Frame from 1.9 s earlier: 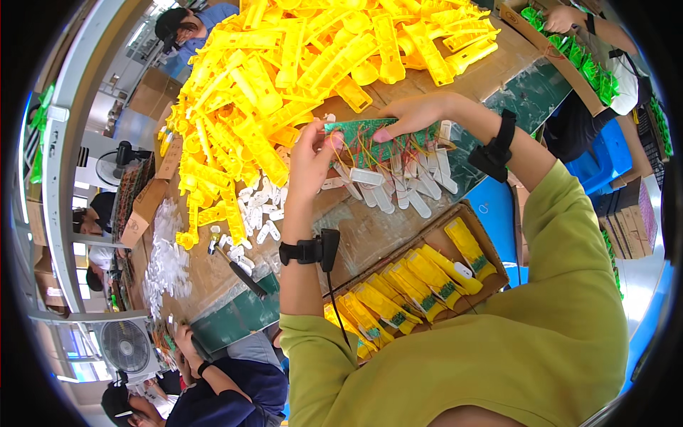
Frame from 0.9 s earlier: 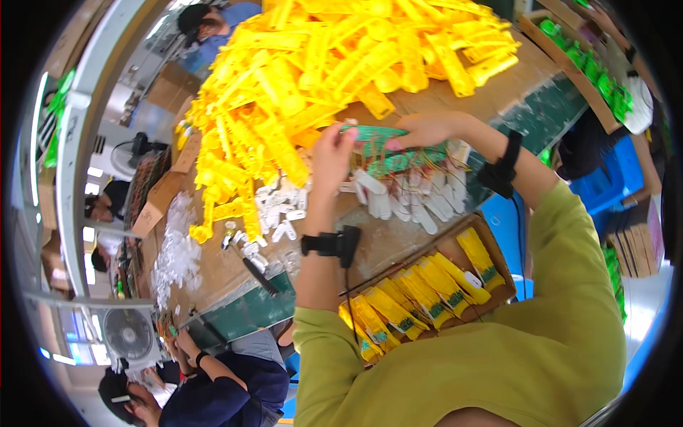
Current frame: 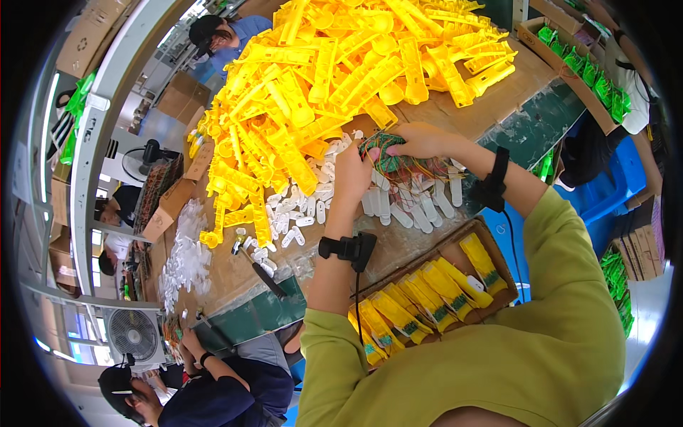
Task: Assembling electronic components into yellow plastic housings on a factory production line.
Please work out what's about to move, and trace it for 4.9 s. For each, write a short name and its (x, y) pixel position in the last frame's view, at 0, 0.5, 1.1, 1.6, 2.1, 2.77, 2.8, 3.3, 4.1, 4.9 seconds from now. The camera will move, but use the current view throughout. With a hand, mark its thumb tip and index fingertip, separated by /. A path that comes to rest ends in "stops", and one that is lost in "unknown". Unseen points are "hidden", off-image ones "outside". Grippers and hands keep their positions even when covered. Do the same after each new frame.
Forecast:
bunch of green circuit boards with wires and white tabs: (395, 169) (397, 166) (398, 160) (402, 157) (404, 161) (404, 156) (404, 156) (405, 160) (403, 161) (410, 158)
left hand: (379, 150)/(367, 147) (374, 154)/(370, 151) (377, 149)/(367, 142) (389, 162)/(375, 141) (381, 155)/(365, 145) (392, 142)/(381, 137) (392, 142)/(381, 137) (402, 157)/(387, 141) (392, 136)/(383, 125) (406, 121)/(391, 116)
right hand: (387, 157)/(388, 145) (389, 143)/(400, 134) (402, 146)/(400, 131) (406, 153)/(398, 133) (405, 153)/(400, 131) (401, 147)/(397, 124) (399, 145)/(398, 125) (404, 157)/(398, 132) (402, 147)/(403, 141) (406, 132)/(418, 134)

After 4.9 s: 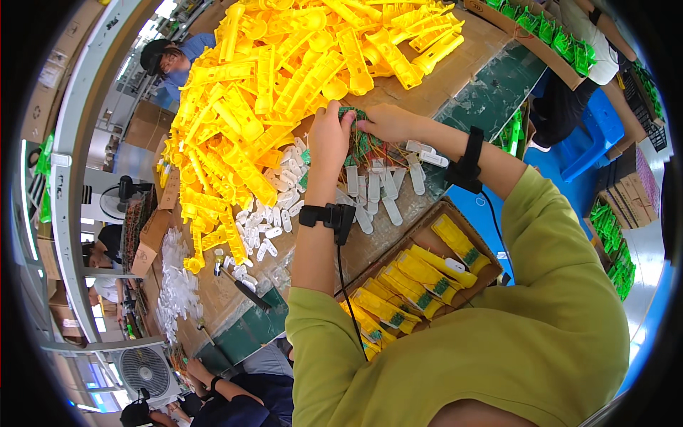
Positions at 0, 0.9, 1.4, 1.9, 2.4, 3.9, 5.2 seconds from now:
left hand: (354, 114)/(338, 112) (357, 122)/(345, 115) (355, 122)/(332, 115) (357, 121)/(345, 114) (363, 120)/(355, 98) (357, 119)/(353, 123) unknown
right hand: (357, 124)/(370, 124) (362, 113)/(371, 108) (360, 121)/(366, 112) (366, 125)/(366, 116) (369, 118)/(361, 108) (366, 115)/(359, 99) unknown

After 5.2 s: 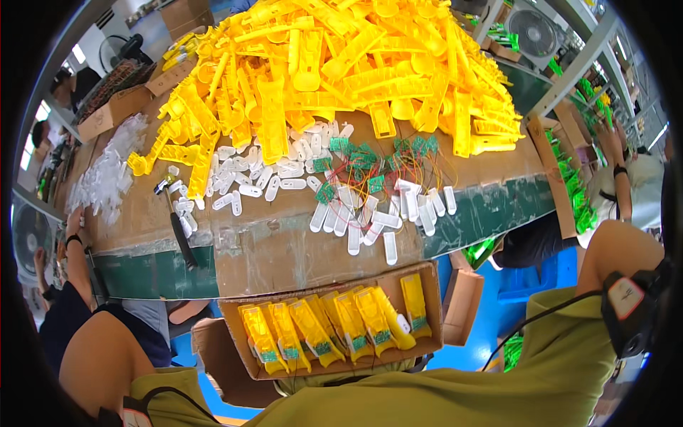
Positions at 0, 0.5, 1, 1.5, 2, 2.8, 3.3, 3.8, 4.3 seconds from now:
yellow plastic housing: (272, 121) (272, 121) (272, 121) (283, 117) (303, 181) (368, 228) (370, 220) (348, 221) (339, 223)
small white plastic button piece: hidden hidden hidden hidden hidden hidden (341, 222) (333, 226) (324, 249)

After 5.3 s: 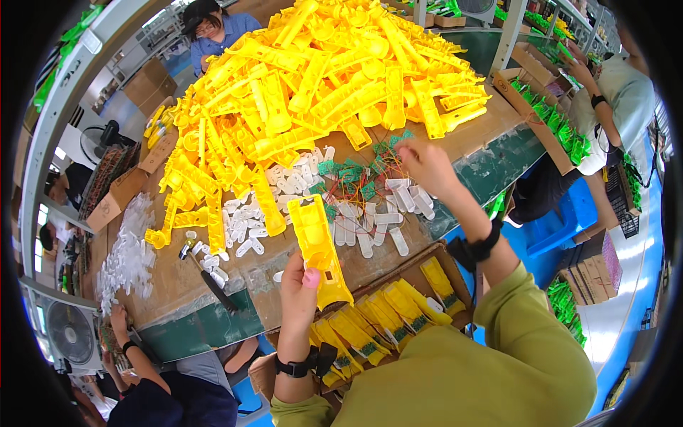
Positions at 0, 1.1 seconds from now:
yellow plastic housing: (319, 252) (295, 290)
single green circuit board with wired white tab: (399, 153) (381, 282)
left hand: (310, 268)/(319, 245) (376, 298)/(363, 267)
right hand: (400, 155)/(399, 156) (402, 285)/(408, 271)

